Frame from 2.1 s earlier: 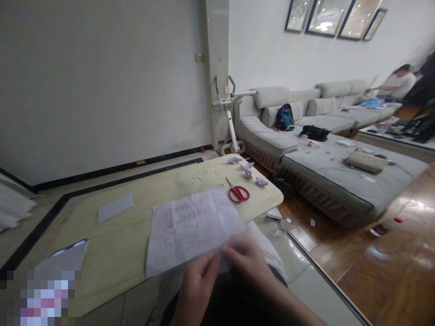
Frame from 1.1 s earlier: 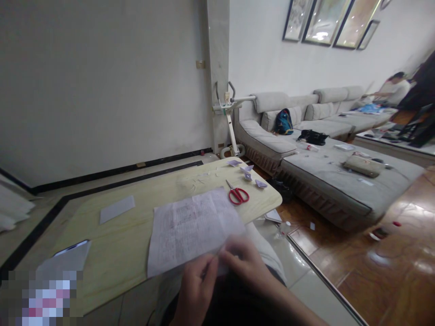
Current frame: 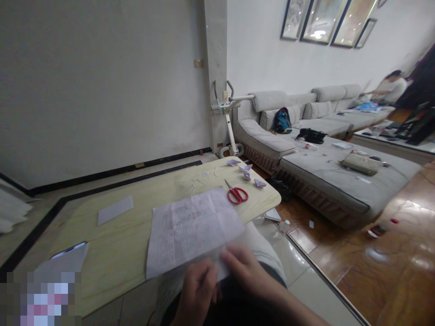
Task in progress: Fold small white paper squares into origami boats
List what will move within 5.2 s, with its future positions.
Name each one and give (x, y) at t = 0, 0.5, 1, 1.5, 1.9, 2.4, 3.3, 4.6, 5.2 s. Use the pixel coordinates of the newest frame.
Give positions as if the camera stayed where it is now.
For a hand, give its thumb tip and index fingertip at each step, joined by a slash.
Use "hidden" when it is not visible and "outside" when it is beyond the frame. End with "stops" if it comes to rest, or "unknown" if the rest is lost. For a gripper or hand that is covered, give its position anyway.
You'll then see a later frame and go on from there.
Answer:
small folded white paper: (220, 266) (224, 263) (222, 258) (221, 254) (221, 255) (220, 256) (219, 257) (218, 261) (213, 257)
left hand: (218, 263)/(216, 293) (220, 270)/(218, 297) (219, 264)/(219, 287) (218, 253)/(216, 260) (217, 251)/(218, 256) (218, 251)/(218, 258) (215, 252)/(213, 259) (222, 267)/(226, 264) (213, 250)/(213, 257)
right hand: (221, 252)/(221, 269) (218, 258)/(219, 272) (223, 248)/(223, 263) (222, 248)/(230, 264) (226, 249)/(219, 255) (222, 259)/(222, 256) (216, 254)/(223, 254) (219, 256)/(229, 262) (222, 274)/(217, 262)

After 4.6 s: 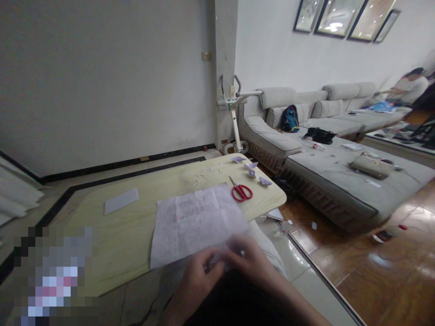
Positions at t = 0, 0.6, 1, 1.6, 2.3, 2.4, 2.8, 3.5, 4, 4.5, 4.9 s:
small folded white paper: (221, 256) (216, 253) (217, 250) (221, 254) (225, 249) (224, 248) (222, 252) (219, 255) (221, 255) (220, 264) (220, 259)
left hand: (225, 262)/(229, 260) (216, 245)/(215, 252) (215, 246)/(215, 251) (216, 249)/(215, 265) (220, 250)/(225, 266) (218, 249)/(224, 267) (222, 248)/(222, 263) (224, 254)/(223, 268) (224, 252)/(226, 266) (227, 262)/(232, 270) (223, 261)/(222, 252)
right hand: (222, 251)/(231, 258) (224, 269)/(220, 258) (227, 263)/(221, 259) (228, 252)/(228, 257) (223, 253)/(224, 256) (223, 249)/(226, 257) (224, 248)/(230, 257) (225, 247)/(230, 263) (226, 249)/(232, 261) (222, 258)/(225, 260) (227, 246)/(230, 253)

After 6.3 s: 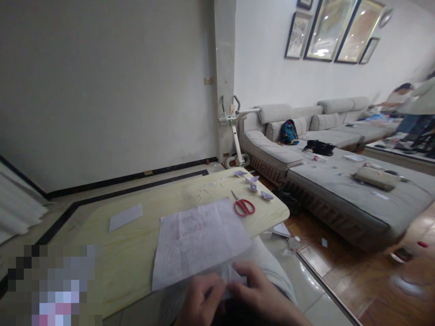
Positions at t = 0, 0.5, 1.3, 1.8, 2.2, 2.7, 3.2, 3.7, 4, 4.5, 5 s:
small folded white paper: (230, 276) (229, 281) (227, 287) (225, 276) (226, 267) (226, 270) (226, 265) (225, 272) (227, 273) stops
left hand: (221, 281)/(220, 283) (220, 282)/(222, 304) (225, 291)/(222, 298) (222, 266)/(222, 280) (217, 275)/(218, 273) (222, 276)/(225, 261) (223, 274)/(229, 262) (226, 273)/(234, 266) (225, 270)/(228, 273) (225, 271)/(228, 275) (225, 271)/(229, 277)
right hand: (228, 283)/(220, 281) (233, 279)/(226, 279) (232, 281)/(240, 295) (225, 270)/(230, 274) (227, 261)/(234, 273) (227, 265)/(231, 277) (225, 267)/(226, 279) (231, 269)/(227, 261) (230, 267)/(229, 270) (229, 265)/(229, 274) (229, 268)/(227, 274)

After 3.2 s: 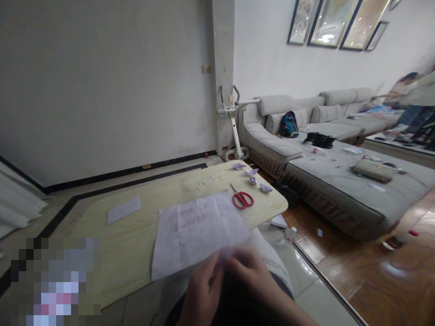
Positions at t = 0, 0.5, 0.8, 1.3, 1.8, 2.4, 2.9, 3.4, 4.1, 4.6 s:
small folded white paper: (224, 255) (224, 261) (226, 262) (227, 264) (227, 264) (227, 262) (226, 267) (225, 263) (222, 259) (225, 258)
left hand: (222, 264)/(228, 252) (224, 263)/(232, 257) (224, 260)/(227, 262) (223, 261)/(227, 265) (223, 261)/(227, 267) (217, 258)/(223, 276) (223, 263)/(230, 274) (220, 260)/(226, 271) (223, 255)/(225, 256) (226, 263)/(232, 254)
right hand: (224, 257)/(225, 269) (230, 259)/(226, 251) (228, 257)/(228, 260) (228, 256)/(227, 264) (227, 258)/(226, 264) (231, 249)/(236, 267) (225, 260)/(226, 269) (226, 253)/(231, 272) (225, 262)/(220, 260) (224, 259)/(226, 254)

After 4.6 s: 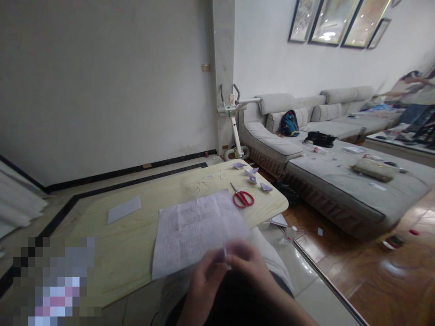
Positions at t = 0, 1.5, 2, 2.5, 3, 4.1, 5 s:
small folded white paper: (225, 257) (225, 277) (227, 273) (224, 264) (221, 262) (222, 266) (224, 268)
left hand: (227, 262)/(232, 254) (227, 272)/(226, 275) (228, 271)/(231, 273) (223, 263)/(221, 269) (221, 257)/(223, 264) stops
right hand: (224, 259)/(226, 253) (231, 279)/(230, 285) (233, 272)/(227, 276) (233, 268)/(230, 268) (223, 272)/(219, 256) (230, 266)/(225, 269) (230, 269)/(219, 261)

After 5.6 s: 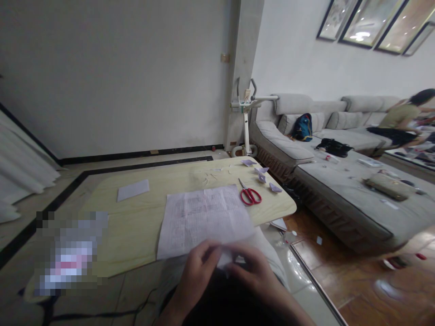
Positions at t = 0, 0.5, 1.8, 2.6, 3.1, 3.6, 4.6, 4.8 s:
small folded white paper: (226, 258) (227, 257) (226, 259) (228, 263) (228, 264) (224, 270) (223, 273) (223, 275)
left hand: (222, 246)/(226, 250) (220, 249)/(226, 252) (221, 254)/(226, 256) (219, 258)/(225, 263) (221, 252)/(222, 264) (226, 255)/(228, 264) (223, 253)/(231, 259) (225, 254)/(233, 259)
right hand: (229, 267)/(223, 250) (231, 266)/(222, 250) (235, 267)/(223, 261) (235, 274)/(225, 264) (237, 276)/(231, 264) (234, 277)/(229, 260) (231, 282)/(227, 260) (230, 286)/(228, 265)

